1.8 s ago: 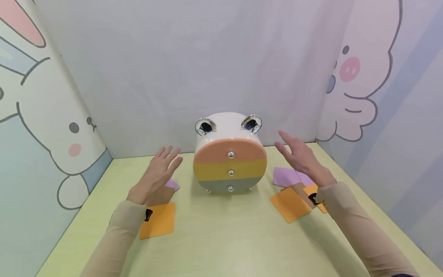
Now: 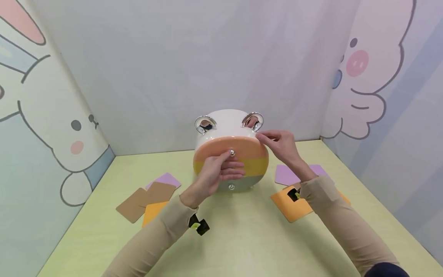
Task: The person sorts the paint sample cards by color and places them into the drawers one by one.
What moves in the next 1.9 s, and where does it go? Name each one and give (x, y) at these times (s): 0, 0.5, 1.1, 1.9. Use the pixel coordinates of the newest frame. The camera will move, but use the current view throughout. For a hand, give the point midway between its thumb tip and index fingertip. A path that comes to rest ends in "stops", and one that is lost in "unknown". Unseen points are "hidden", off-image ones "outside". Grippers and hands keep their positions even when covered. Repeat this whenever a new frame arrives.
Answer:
peach-pink drawer: (231, 148) (231, 149) (232, 152) (234, 163)
left hand: (236, 156) (236, 153) (238, 159) (242, 179)

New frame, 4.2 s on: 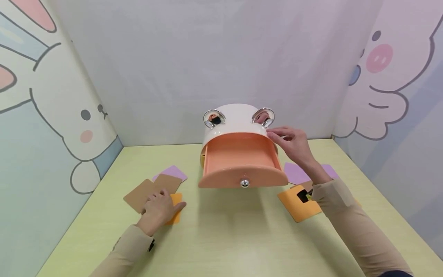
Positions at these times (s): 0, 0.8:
orange paint sample card: (172, 209) (169, 193)
left hand: (170, 204) (171, 183)

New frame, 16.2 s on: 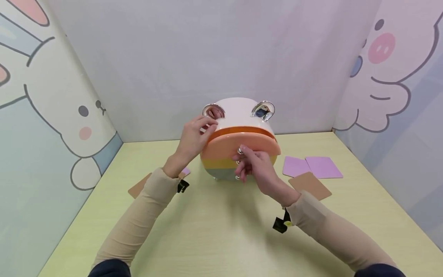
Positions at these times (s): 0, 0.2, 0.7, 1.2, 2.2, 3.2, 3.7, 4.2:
yellow drawer: (227, 164) (227, 164) (227, 164) (227, 164) (238, 160) (242, 169) (243, 173) (243, 178)
right hand: (237, 153) (236, 151) (236, 145) (236, 166) (237, 166) (239, 184) (239, 196) (241, 205)

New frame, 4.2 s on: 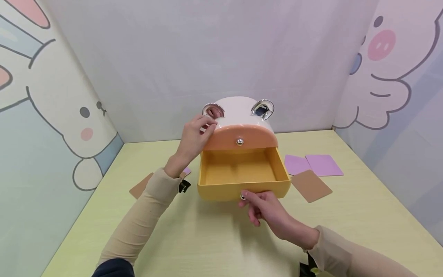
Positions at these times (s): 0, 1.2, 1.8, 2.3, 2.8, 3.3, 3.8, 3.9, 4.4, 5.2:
brown paint sample card: (311, 186) (311, 186) (310, 185) (310, 185) (310, 184) (311, 184) (311, 170) (311, 166) (306, 152) (263, 159)
right hand: (242, 204) (307, 175) (310, 188) (309, 185) (310, 186) (311, 185) (315, 172) (316, 169) (314, 156) (273, 169)

